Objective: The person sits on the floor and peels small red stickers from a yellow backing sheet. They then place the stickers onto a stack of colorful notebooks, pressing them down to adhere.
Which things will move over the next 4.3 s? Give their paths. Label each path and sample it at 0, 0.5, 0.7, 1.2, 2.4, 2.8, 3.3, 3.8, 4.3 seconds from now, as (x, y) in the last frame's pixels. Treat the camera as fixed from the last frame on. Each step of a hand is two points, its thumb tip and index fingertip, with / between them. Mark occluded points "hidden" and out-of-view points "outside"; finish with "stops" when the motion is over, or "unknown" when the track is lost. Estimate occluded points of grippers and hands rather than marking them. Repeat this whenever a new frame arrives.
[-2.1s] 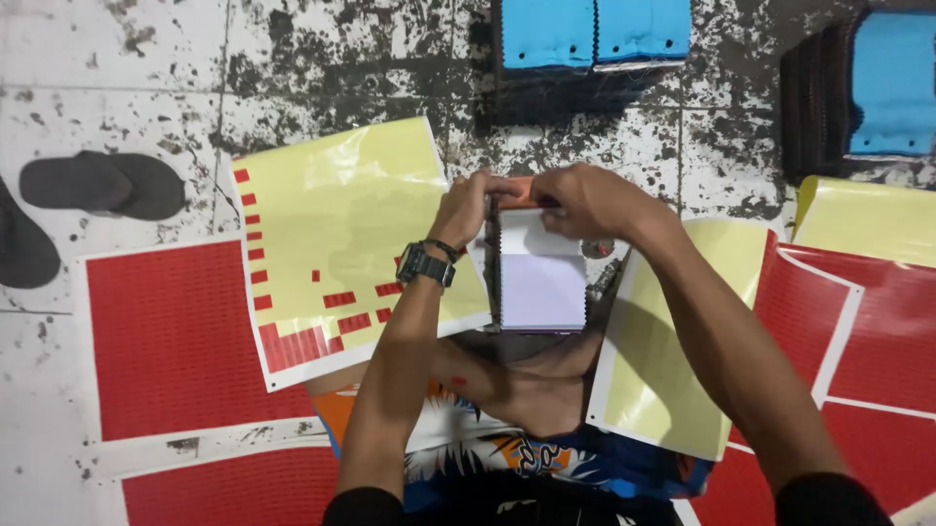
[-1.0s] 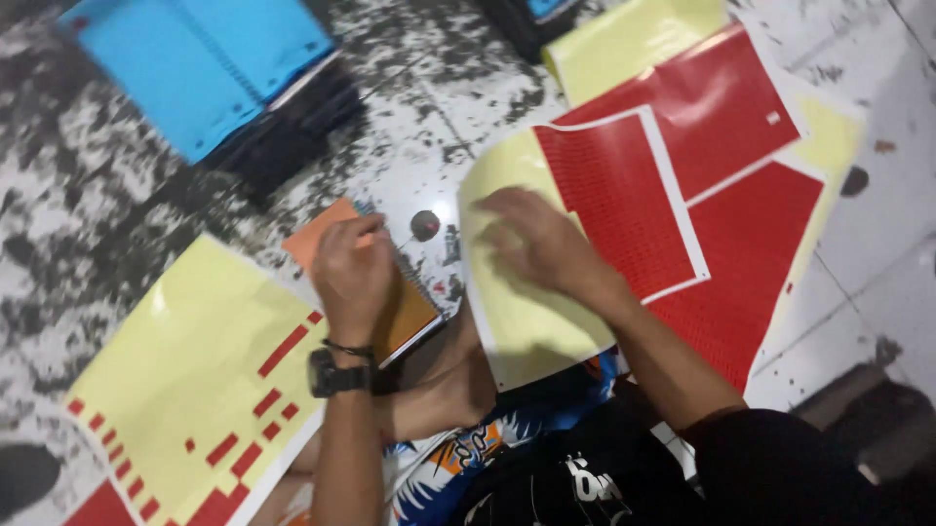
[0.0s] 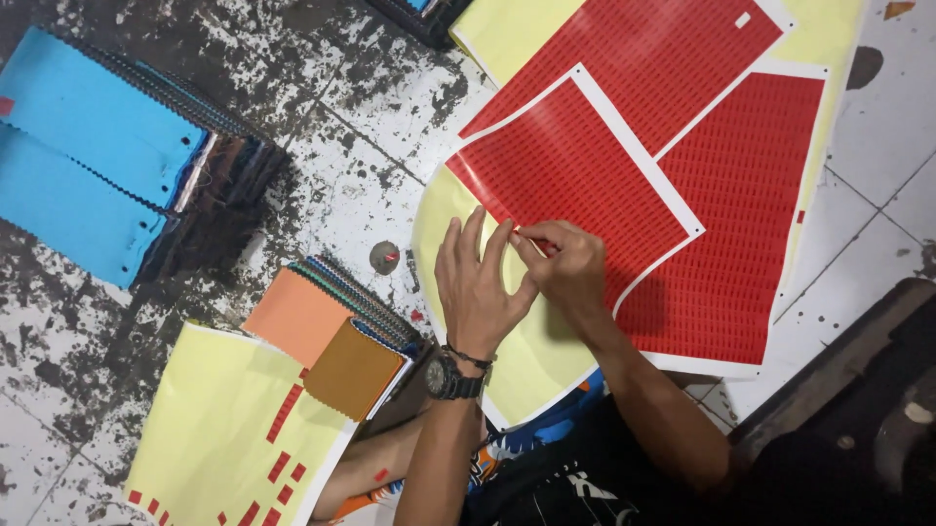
left hand: (534, 272)/(509, 223) (510, 232)/(505, 228) (500, 232)/(505, 203) (504, 226)/(478, 189) (474, 212)/(441, 176) (491, 229)/(458, 169) (500, 218)/(441, 174) (481, 193)/(434, 129) (434, 168)/(411, 141)
right hand: (513, 244)/(518, 232) (515, 229)/(530, 212) (511, 229)/(520, 215) (518, 245)/(515, 216) (501, 217)/(513, 204) (501, 221)/(509, 208) (518, 232)/(505, 208) (498, 215)/(503, 200) (467, 228)/(473, 216)

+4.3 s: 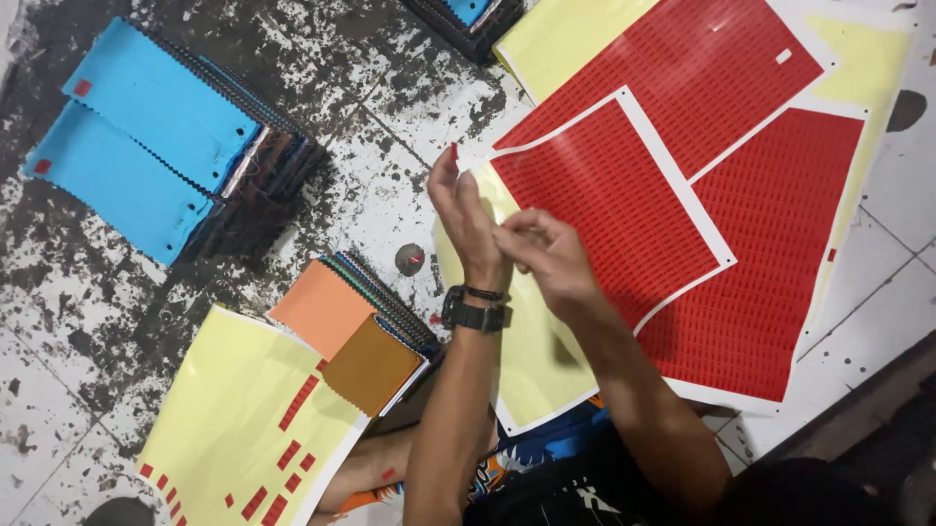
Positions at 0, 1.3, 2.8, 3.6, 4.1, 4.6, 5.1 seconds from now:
small red sticker: hidden hidden hidden hidden (246, 357) (272, 342) (286, 316)
left hand: (475, 174)/(454, 148) (357, 223)/(354, 201) (290, 344)/(286, 337) (287, 349)/(276, 329) (251, 370)/(198, 348) (267, 358)/(225, 333) (275, 352)/(261, 332)
right hand: (500, 235)/(505, 224) (417, 292)/(437, 246) (295, 314)/(297, 311) (295, 302)/(288, 301) (308, 342)/(298, 331) (292, 325)/(288, 318) (291, 313)/(295, 309)

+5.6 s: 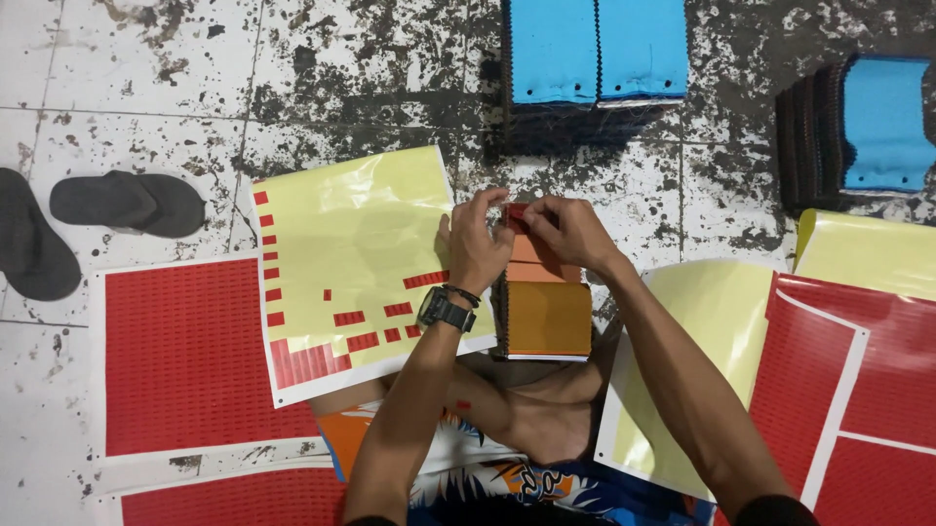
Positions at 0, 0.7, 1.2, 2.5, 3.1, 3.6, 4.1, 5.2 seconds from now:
left hand: (500, 232)/(506, 194) (506, 236)/(513, 218) (482, 228)/(493, 197) (509, 235)/(512, 219) (487, 225)/(490, 200) (492, 211)/(498, 185) (499, 214)/(505, 194) (508, 237)/(513, 220)
right hand: (528, 220)/(526, 219) (521, 217)/(528, 219) (533, 216)/(534, 214) (523, 212)/(528, 217) (529, 220)/(531, 215) (532, 233)/(530, 225) (530, 237)/(528, 235) (532, 216)/(542, 202)

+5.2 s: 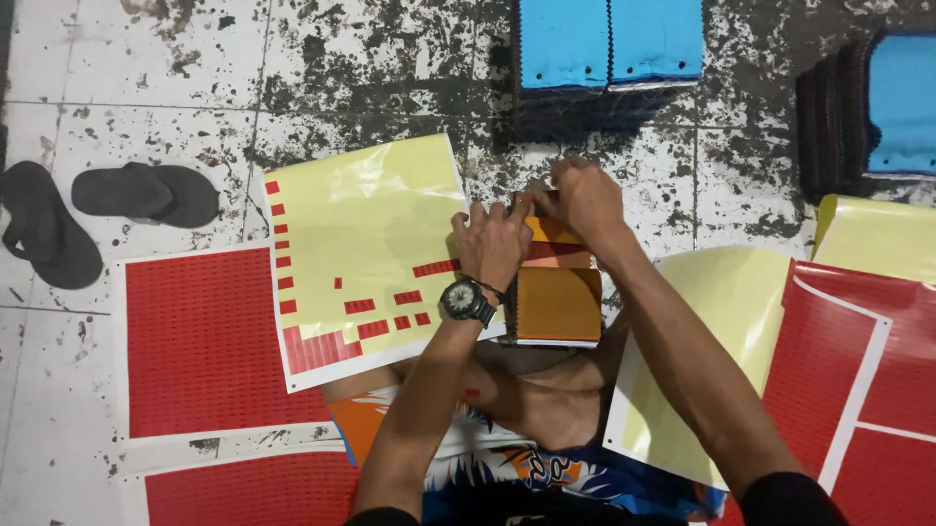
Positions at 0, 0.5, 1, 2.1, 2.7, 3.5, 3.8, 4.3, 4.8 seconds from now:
small red sticker: hidden hidden hidden hidden hidden (521, 240) (518, 238) (524, 200) hidden
left hand: (518, 223)/(523, 206) (490, 203)/(492, 193) (516, 166)/(527, 168) (526, 215)/(523, 207) (507, 210)/(509, 197) (506, 170)/(521, 168) (491, 180)/(494, 174) (515, 223)/(514, 212) (518, 223)/(523, 206)
right hand: (542, 202)/(553, 188) (538, 199)/(547, 203) (535, 231)/(529, 225) (533, 206)/(536, 210) (541, 205)/(544, 202) (530, 248)/(526, 242) (529, 247)/(526, 248) (532, 207)/(539, 212) (538, 213)/(549, 202)

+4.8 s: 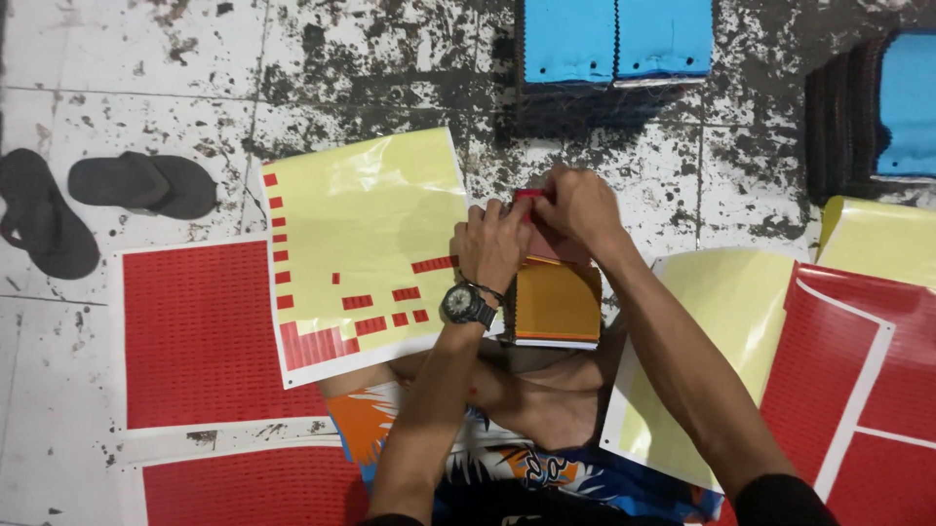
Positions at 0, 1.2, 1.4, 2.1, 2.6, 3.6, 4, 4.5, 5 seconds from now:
half-peeled yellow sheet of red stickers: (752, 374) (752, 374) (752, 374) (752, 374) (752, 374) (725, 397) (724, 398) stops
left hand: (519, 220)/(525, 202) (509, 189)/(511, 187) (506, 188)/(504, 181) (524, 231)/(531, 215) (530, 233)/(536, 217) (787, 382)/(814, 334) (762, 383)/(803, 334) (761, 386)/(793, 330) (742, 395)/(795, 341)
right hand: (540, 210)/(552, 199) (553, 219)/(548, 192) (565, 242)/(543, 192) (576, 304)/(554, 284) (549, 352)/(545, 317) (759, 382)/(781, 362) (772, 347)/(785, 342) (772, 345)/(784, 341) (766, 350)/(780, 344)

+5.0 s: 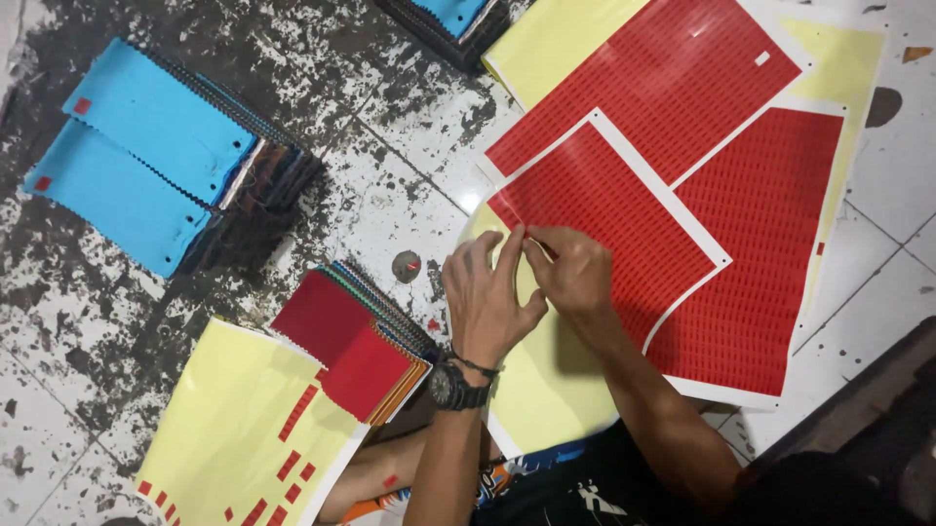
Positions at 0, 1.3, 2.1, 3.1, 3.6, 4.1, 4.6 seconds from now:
left hand: (536, 298)/(520, 229) (500, 243)/(493, 190) (493, 202)/(465, 154) (494, 189)/(466, 141) (480, 191)/(447, 146) (498, 191)/(465, 149) (477, 176)/(439, 147)
right hand: (525, 244)/(529, 229) (525, 232)/(529, 207) (519, 221)/(529, 206) (518, 205)/(523, 193) (507, 207)/(514, 198) (509, 202)/(516, 192) (509, 176)/(525, 168)

